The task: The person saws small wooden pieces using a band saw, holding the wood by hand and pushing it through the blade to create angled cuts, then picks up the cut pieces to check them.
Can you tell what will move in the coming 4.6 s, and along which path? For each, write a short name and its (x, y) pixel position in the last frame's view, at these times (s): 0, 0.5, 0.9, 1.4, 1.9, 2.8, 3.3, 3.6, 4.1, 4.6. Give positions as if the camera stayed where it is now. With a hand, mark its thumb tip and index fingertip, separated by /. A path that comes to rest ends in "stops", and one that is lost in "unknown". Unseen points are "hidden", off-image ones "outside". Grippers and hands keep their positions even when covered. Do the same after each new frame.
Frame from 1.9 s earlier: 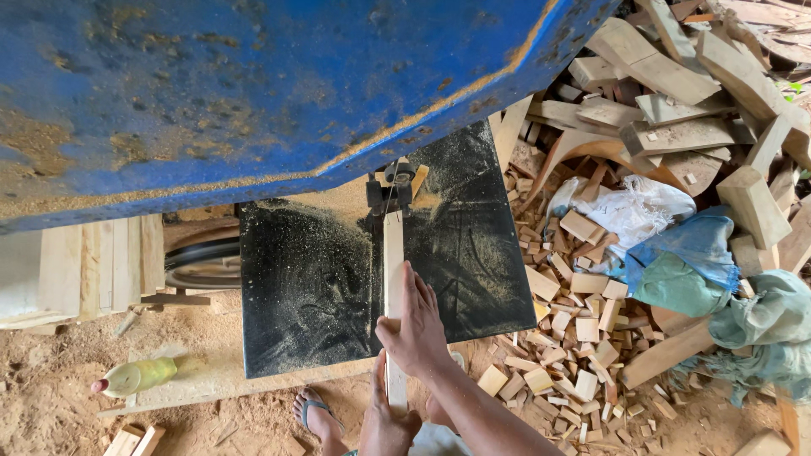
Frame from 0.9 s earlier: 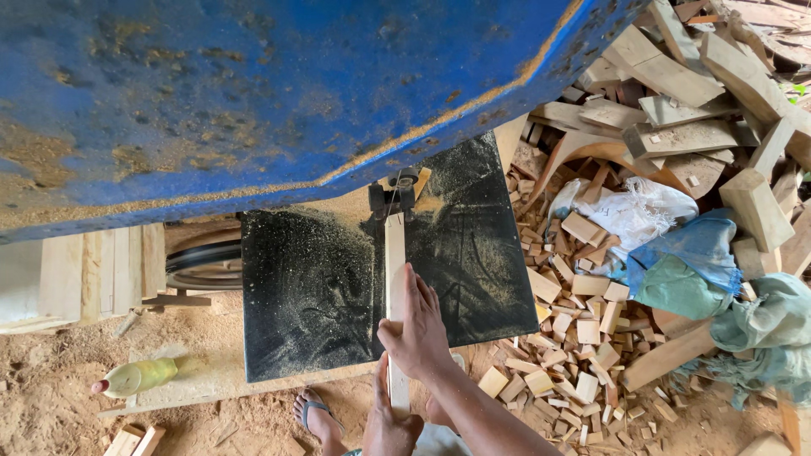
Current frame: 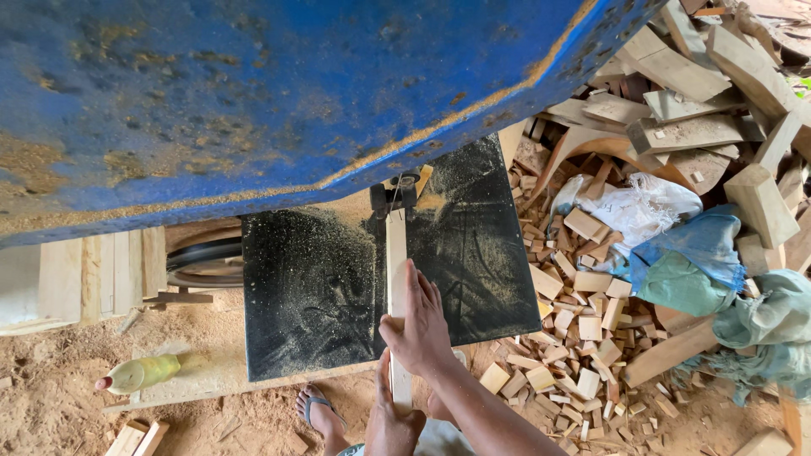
pale wooden batten: (398, 308) (398, 307) (398, 306) (398, 307) (397, 306) (396, 303) (405, 334) (401, 384) (392, 423) (383, 389)
left hand: (408, 411)/(384, 347) (409, 411)/(386, 348) (406, 406)/(385, 346) (413, 410)/(384, 343) (412, 410)/(384, 345) (410, 401)/(383, 336) (395, 416)/(365, 371) (386, 411)/(352, 368) (385, 421)/(346, 376) (365, 430)/(358, 391)
right hand: (389, 316)/(415, 263) (390, 316)/(415, 261) (389, 315)/(415, 260) (390, 315)/(415, 259) (389, 314)/(415, 257) (388, 312)/(414, 256) (387, 357)/(435, 302) (395, 435)/(405, 395) outside/(391, 430) (376, 431)/(390, 362)

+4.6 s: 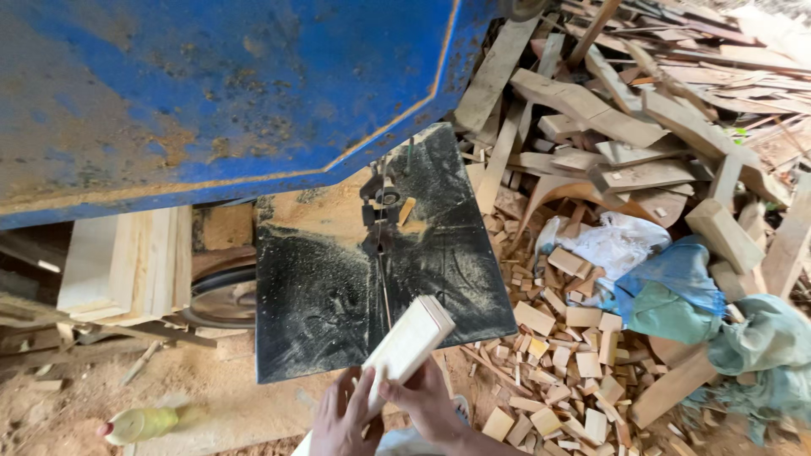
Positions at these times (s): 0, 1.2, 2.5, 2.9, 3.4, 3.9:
pale wooden batten: (387, 367) (306, 258) (297, 245) stops
left hand: (374, 417)/(365, 371) (358, 264)/(352, 253) (341, 249)/(343, 242) stops
right hand: (381, 386)/(392, 344) (458, 308)/(458, 290) stops

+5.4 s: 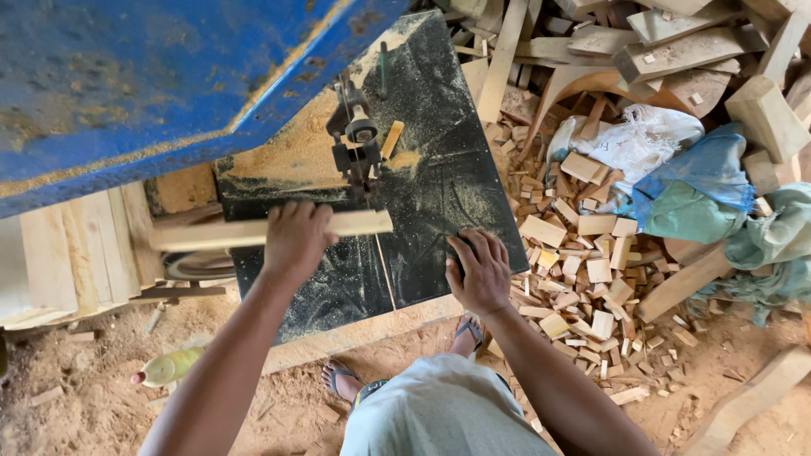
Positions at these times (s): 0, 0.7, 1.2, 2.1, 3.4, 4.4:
pale wooden batten: (323, 327) (400, 307) (428, 328) (480, 213) (469, 183) (465, 180)
left hand: (335, 236)/(325, 223) (374, 326)/(392, 292) (416, 364)/(398, 330) (363, 216)/(355, 203) (358, 194)/(353, 181) (356, 192)/(351, 180)
right hand: (451, 257)/(453, 237) (421, 324)/(428, 289) (400, 381)/(412, 315) (429, 218)/(404, 191) (425, 188)/(398, 164) (423, 187)/(395, 163)

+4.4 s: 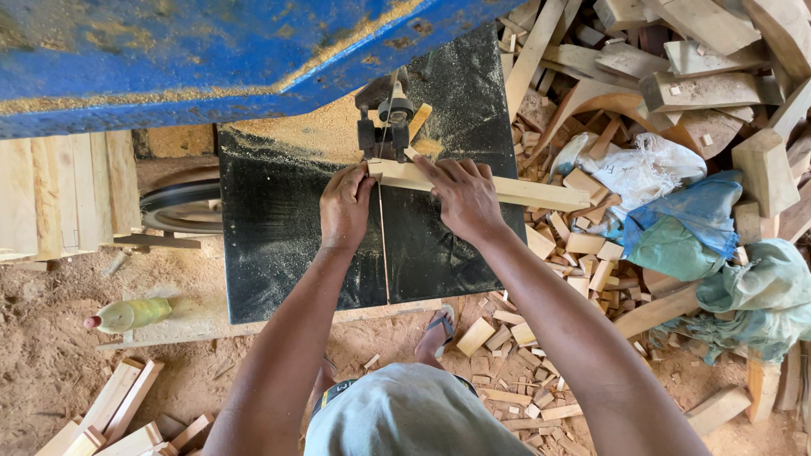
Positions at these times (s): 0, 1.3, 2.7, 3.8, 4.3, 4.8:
pale wooden batten: (488, 187) (489, 186) (511, 376) hidden (287, 193) (287, 193)
band saw blade guide with post: (385, 111) (385, 111) (385, 111) (385, 111) (361, 133) (368, 132)
left hand: (369, 178)/(365, 164) (367, 177)/(363, 165) (339, 400)/(333, 370) (267, 222)/(247, 178) (320, 129)/(332, 143) (330, 68)/(339, 86)
right hand: (442, 186)/(418, 156) (444, 182)/(416, 153) (495, 366)/(514, 343) (401, 356)/(405, 330) (530, 164)/(518, 146) outside

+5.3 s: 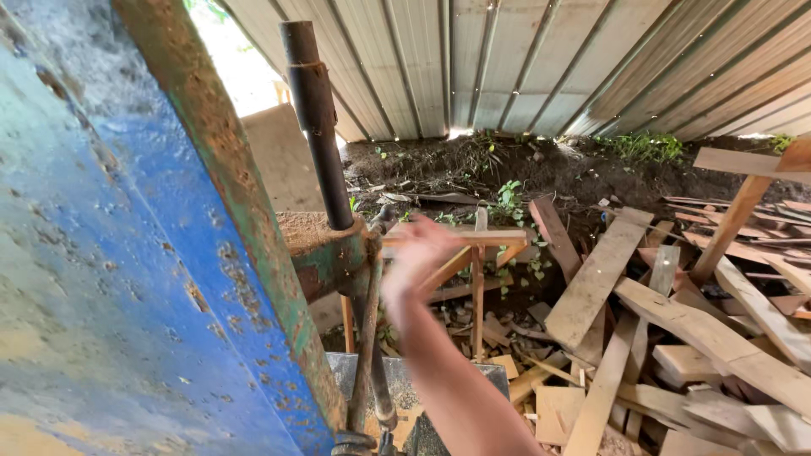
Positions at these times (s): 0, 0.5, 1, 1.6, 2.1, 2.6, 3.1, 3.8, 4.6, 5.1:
pale wooden batten: outside outside outside outside outside (440, 437) outside outside outside outside
band saw blade guide with post: outside outside outside outside outside outside outside outside (376, 449) (362, 440)
left hand: (373, 364)/(376, 365) (363, 443)/(367, 430) (365, 444)/outside (368, 446)/outside (310, 416)/(317, 422) outside (357, 444)/(361, 454) (359, 441)/outside (361, 442)/(365, 454) (353, 429)/(353, 444)
right hand: (448, 235)/(417, 221) (474, 219)/(430, 235) (434, 238)/(403, 246) (388, 317)/(383, 318) (349, 397)/(343, 393) (465, 437)/(474, 424) outside outside outside (527, 266)/(498, 230)

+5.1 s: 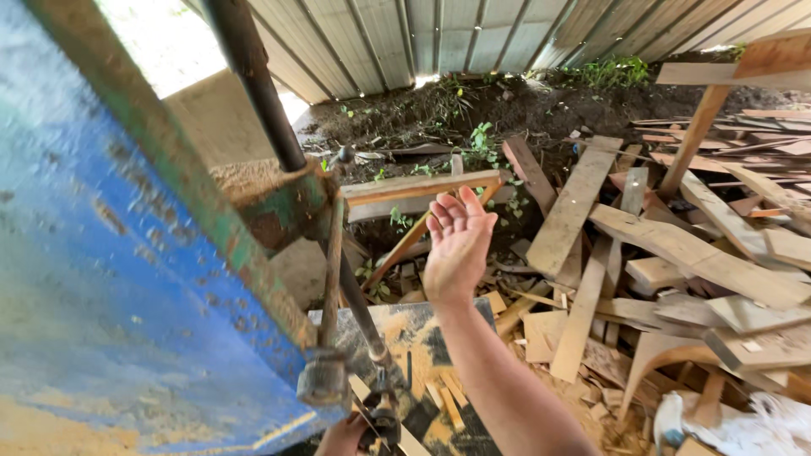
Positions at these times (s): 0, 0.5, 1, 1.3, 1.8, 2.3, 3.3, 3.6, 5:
band saw blade guide with post: (381, 412) (398, 434) (405, 445) (401, 435) (402, 438) (407, 436) (405, 425) (404, 435) (405, 427)
left hand: (373, 409)/(376, 424) (380, 385)/(385, 392) (387, 439)/(390, 442) (388, 429)/(388, 438) (391, 431)/(393, 443) (387, 434)/(392, 437) (387, 426)/(396, 434) (390, 423)/(397, 439) (399, 418)/(403, 432)
right hand: (490, 212)/(461, 188) (390, 166)/(347, 180) (429, 154)/(402, 172) (421, 176)/(395, 192) (421, 179)/(392, 191) (437, 183)/(406, 194) (332, 280)/(338, 275) (336, 277)/(350, 288) (357, 284)/(358, 277)

